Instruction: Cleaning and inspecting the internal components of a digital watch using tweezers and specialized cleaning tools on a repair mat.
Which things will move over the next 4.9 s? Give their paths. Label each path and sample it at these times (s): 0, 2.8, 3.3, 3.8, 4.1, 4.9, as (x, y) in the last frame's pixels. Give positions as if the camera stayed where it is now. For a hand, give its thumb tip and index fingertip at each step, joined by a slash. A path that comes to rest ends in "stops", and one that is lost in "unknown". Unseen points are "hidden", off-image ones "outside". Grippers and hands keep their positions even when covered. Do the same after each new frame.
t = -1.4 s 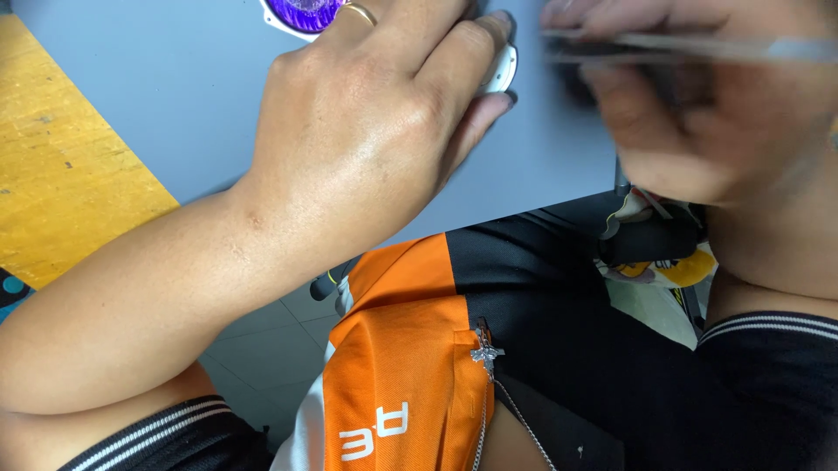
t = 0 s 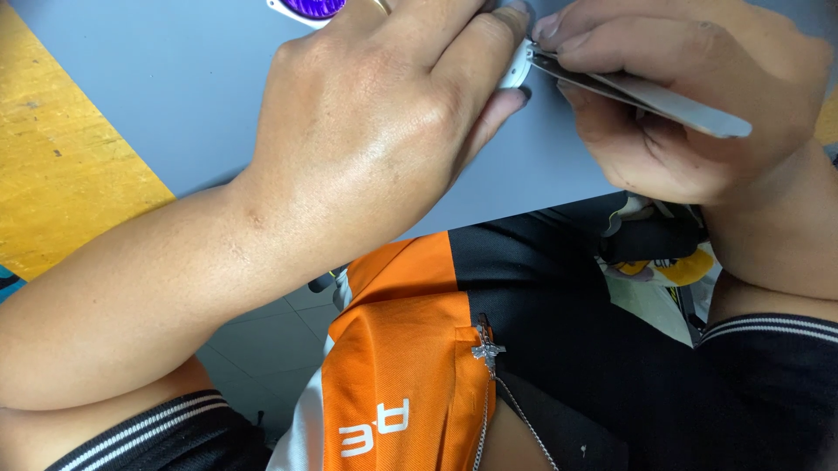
metal tweezers: (642, 92) hidden hidden outside outside outside
white round watch module: (511, 63) (485, 9) (493, 27) (498, 30) (516, 14) outside
left hand: (515, 80)/(494, 21) outside/(459, 6) (482, 31)/outside (503, 65)/outside (475, 63)/outside (525, 73)/outside

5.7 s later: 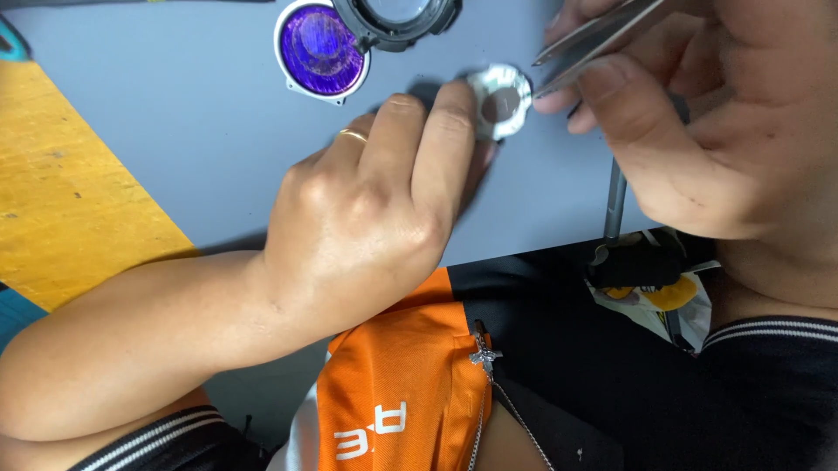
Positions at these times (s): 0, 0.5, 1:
metal tweezers: (609, 31) (619, 26) (653, 120)
left hand: (481, 131)/(449, 88) (488, 123)/(477, 44) (480, 127)/(480, 49)
right hand: (571, 73)/(594, 2) (593, 53)/outside (554, 142)/(557, 114)

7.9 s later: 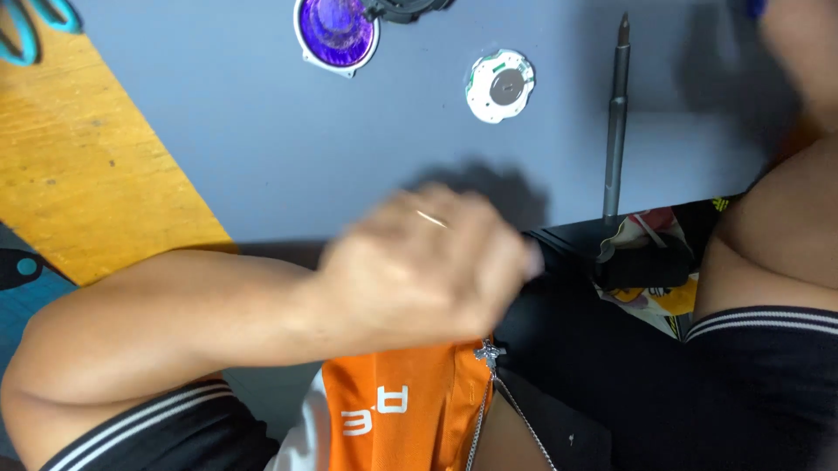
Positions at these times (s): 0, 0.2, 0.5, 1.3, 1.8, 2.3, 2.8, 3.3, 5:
metal tweezers: hidden outside outside hidden hidden (665, 12) outside outside outside
black watch case: (409, 7) (409, 7) (409, 7) outside (406, 4) (404, 12) (407, 24) stops
left hand: (526, 224)/(455, 244) (521, 222)/(493, 244) (494, 200)/(497, 208) outside outside (484, 8)/outside (538, 246)/(489, 227) (524, 236)/(465, 215) (514, 106)/(455, 153)
right hand: (796, 54)/(805, 75) (674, 14)/(727, 29) (642, 37)/outside outside outside outside outside outside outside

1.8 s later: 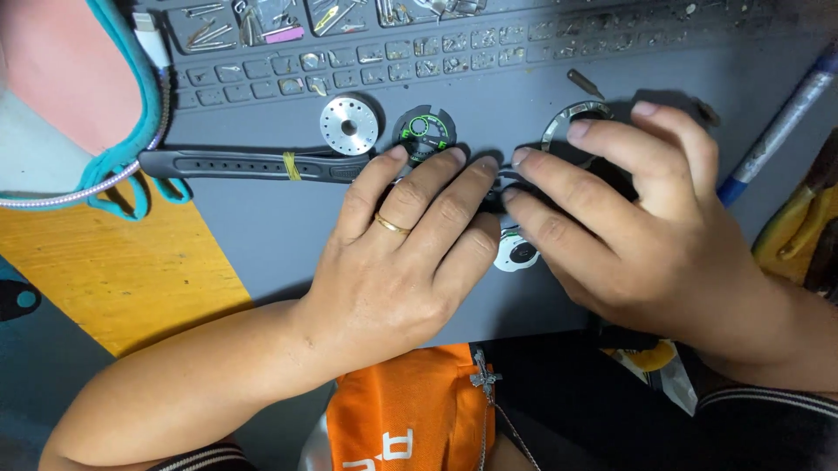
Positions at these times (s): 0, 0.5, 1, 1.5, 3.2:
metal tweezers: hidden (640, 207) (663, 204) (762, 80) (739, 115)
left hand: (487, 220)/(489, 221) (512, 261)/(526, 246) (539, 407)/(501, 382) (528, 395)/(483, 371) (529, 322)/(482, 343)
right hand: (544, 205)/(525, 195) (648, 199)/(693, 191) (675, 228)/(677, 183) (703, 69)/(707, 59) (752, 183)/(757, 145)

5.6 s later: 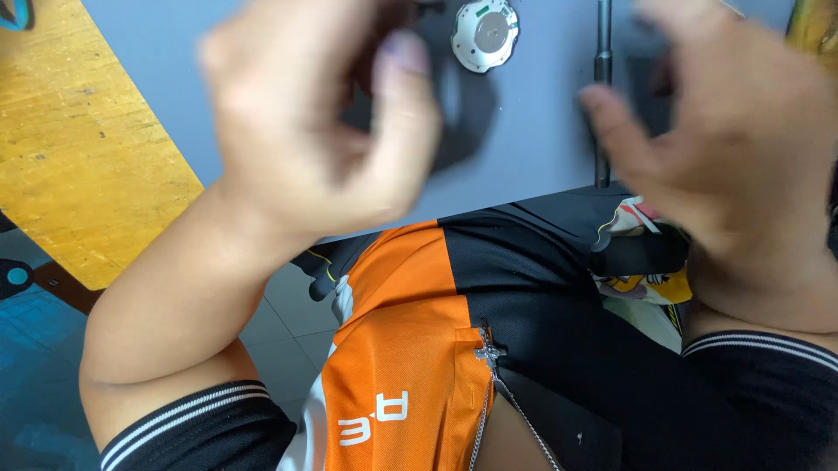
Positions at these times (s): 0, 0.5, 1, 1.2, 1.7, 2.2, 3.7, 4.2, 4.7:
gray precision screwdriver: (602, 85) (695, 52) outside (724, 22) (683, 44) (669, 43) (577, 115) (603, 73) (633, 25)
white round watch module: (484, 34) (484, 34) (484, 34) (484, 34) (484, 31) (480, 28) (501, 38) (501, 41) (487, 52)
right hand: (592, 86)/(645, 6) (650, 92)/(648, 54) (813, 40)/(774, 39) (678, 29)/outside (573, 57)/(585, 15) (568, 55)/(578, 17) (529, 120)/(548, 96) unknown

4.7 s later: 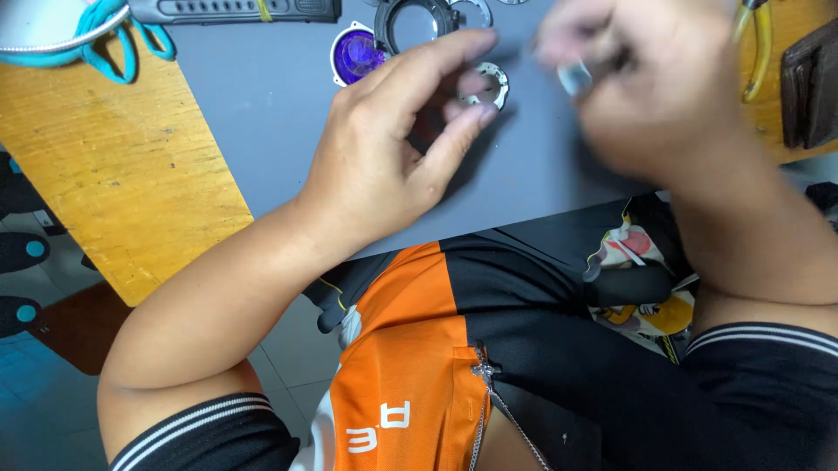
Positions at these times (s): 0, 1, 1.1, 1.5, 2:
gray precision screwdriver: (584, 72) (624, 55) (622, 57) (680, 83) (640, 86)
white round watch module: (483, 89) (483, 89) (483, 89) (483, 89) (475, 72)
left hand: (487, 110)/(490, 48) (464, 101)/(465, 75) (466, 101)/(467, 77) (499, 125)/(479, 71) (482, 127)/(483, 82)
right hand: (520, 68)/(529, 63) (679, 48)/(580, 37) (673, 48)/(573, 39) (648, 56)/(613, 57) (574, 85)/(570, 69)

